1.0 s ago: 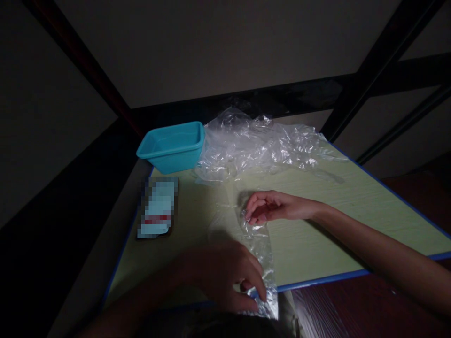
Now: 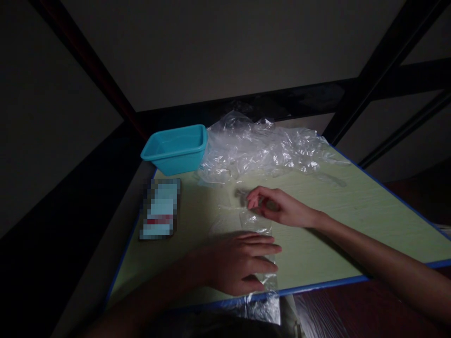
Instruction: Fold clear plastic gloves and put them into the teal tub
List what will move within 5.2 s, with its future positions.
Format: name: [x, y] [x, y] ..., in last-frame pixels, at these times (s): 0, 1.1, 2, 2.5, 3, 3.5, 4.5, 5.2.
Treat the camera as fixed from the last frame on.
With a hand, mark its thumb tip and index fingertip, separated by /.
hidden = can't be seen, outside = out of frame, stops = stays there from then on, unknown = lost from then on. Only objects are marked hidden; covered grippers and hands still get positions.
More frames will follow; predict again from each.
clear plastic glove: [249, 233] [247, 231] [242, 251] [243, 251] [246, 254] [250, 260] [245, 266] [244, 265]
left hand: [266, 292]/[277, 275] [265, 289]/[277, 274] [237, 205]/[241, 203] [243, 213]/[244, 206] [234, 213]/[244, 203] [254, 260]/[272, 233] [251, 254]/[267, 230] [249, 256]/[272, 237]
right hand: [256, 213]/[246, 206] [255, 210]/[246, 183] [283, 277]/[255, 242] [283, 274]/[257, 242] [283, 274]/[257, 242] [291, 251]/[272, 238] [291, 323]/[257, 271] [297, 325]/[267, 325]

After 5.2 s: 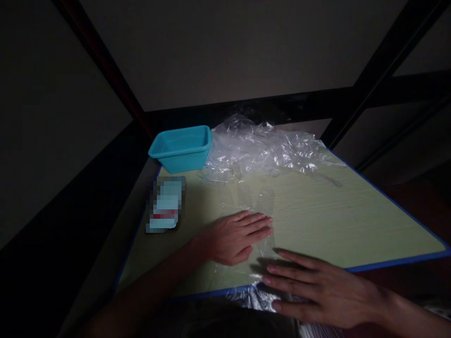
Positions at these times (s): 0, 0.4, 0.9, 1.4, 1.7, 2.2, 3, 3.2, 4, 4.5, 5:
clear plastic glove: [247, 257] [247, 250] [248, 250] [249, 249] [248, 245] [246, 245] [246, 247] [244, 248] [244, 243] [253, 226] [258, 223]
left hand: [251, 249]/[272, 231] [243, 230]/[254, 209] [247, 233]/[255, 212] [247, 230]/[258, 210] [226, 208]/[232, 191] [210, 216]/[216, 207] [225, 230]/[234, 222] [226, 236]/[236, 222] [213, 265]/[227, 234] [218, 234]/[228, 212] [249, 249]/[252, 220]
right hand: [296, 311]/[268, 310] [285, 265]/[261, 235] [253, 198]/[243, 192] [250, 191]/[240, 184] [254, 191]/[245, 189] [281, 247]/[259, 241] [290, 303]/[260, 268] [283, 280]/[255, 255] [266, 207]/[247, 202] [302, 222]/[281, 210] [273, 204]/[260, 190]

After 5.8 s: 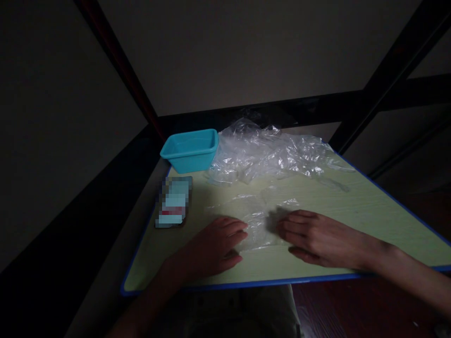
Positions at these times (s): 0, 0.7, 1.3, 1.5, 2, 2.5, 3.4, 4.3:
clear plastic glove: [258, 223] [254, 220] [252, 216] [250, 215] [243, 213] [245, 207] [242, 206] [249, 205]
left hand: [240, 258]/[249, 240] [249, 254]/[251, 241] [247, 253]/[250, 241] [231, 243]/[237, 241] [217, 223]/[215, 229] [216, 215]/[214, 223] [210, 216]/[210, 215] [241, 231]/[248, 208]
right hand: [288, 248]/[278, 239] [282, 231]/[263, 225] [275, 232]/[264, 228] [272, 227]/[266, 231] [265, 210]/[280, 219] [273, 201]/[278, 204] [266, 192]/[272, 194] [265, 190]/[270, 194]

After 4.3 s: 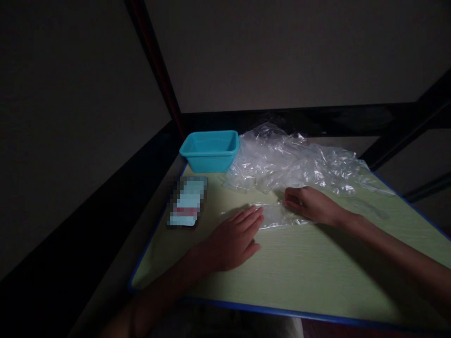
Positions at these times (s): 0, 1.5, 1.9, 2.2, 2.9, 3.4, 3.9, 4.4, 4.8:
clear plastic glove: [266, 216] [243, 220] [242, 220] [248, 220] [256, 214] [257, 209] [271, 211] stops
left hand: [256, 244]/[266, 220] [219, 219]/[221, 216] [217, 216]/[221, 213] [235, 222]/[242, 218] [263, 259]/[271, 219] [262, 259]/[270, 221] [262, 259]/[272, 224] stops
right hand: [285, 202]/[291, 207] [255, 207]/[256, 210] [255, 208]/[255, 212] [254, 207]/[255, 211] [255, 208]/[256, 211] [268, 209]/[262, 211] [307, 208]/[298, 199] [316, 207]/[310, 200] [315, 205]/[312, 196]

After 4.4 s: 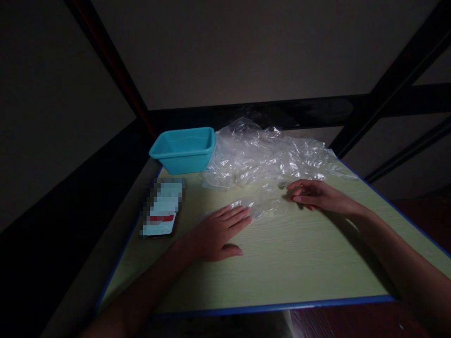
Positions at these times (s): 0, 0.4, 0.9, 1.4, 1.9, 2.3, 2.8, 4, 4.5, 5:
clear plastic glove: [254, 207] [254, 206] [254, 207] [253, 206] [251, 209] [251, 209] [253, 211] [254, 210] [244, 208] [254, 210]
left hand: [246, 258]/[253, 220] [246, 259]/[253, 220] [245, 259]/[253, 220] [246, 258]/[253, 220] [247, 264]/[254, 218] [248, 267]/[253, 221] [247, 266]/[252, 222] [248, 273]/[254, 228] [294, 248]/[281, 207] [260, 234]/[254, 204]
right hand: [292, 199]/[287, 192] [290, 197]/[288, 188] [290, 196]/[289, 186] [291, 201]/[290, 192] [262, 261]/[251, 219] [262, 259]/[252, 221] [274, 252]/[267, 217] [300, 237]/[296, 204] [296, 239]/[289, 208] [284, 230]/[280, 196]

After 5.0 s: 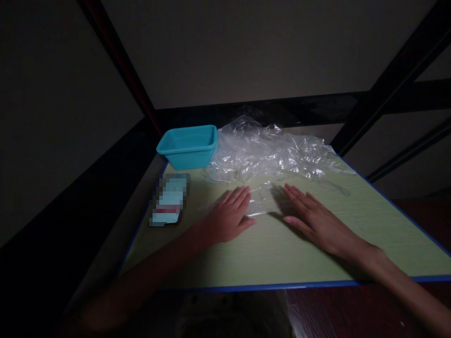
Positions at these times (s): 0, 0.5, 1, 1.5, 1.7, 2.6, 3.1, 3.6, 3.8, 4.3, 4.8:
clear plastic glove: [254, 202] [250, 199] [249, 202] [250, 203] [251, 202] [264, 200] [264, 201] [259, 203] [259, 203] [257, 203] [252, 204]
left hand: [258, 222]/[254, 197] [245, 220]/[249, 200] [248, 222]/[249, 199] [248, 222]/[249, 199] [249, 222]/[248, 196] [271, 214]/[269, 194] [271, 219]/[271, 195] [272, 220]/[272, 198] [272, 220]/[273, 196] [270, 222]/[269, 196] [242, 223]/[246, 201]
right hand: [281, 220]/[279, 188] [234, 219]/[236, 191] [254, 211]/[258, 187] [264, 207]/[269, 186] [274, 198]/[273, 181] [284, 204]/[276, 196] [284, 203]/[276, 197] [272, 209]/[267, 185] [271, 214]/[266, 186] stops

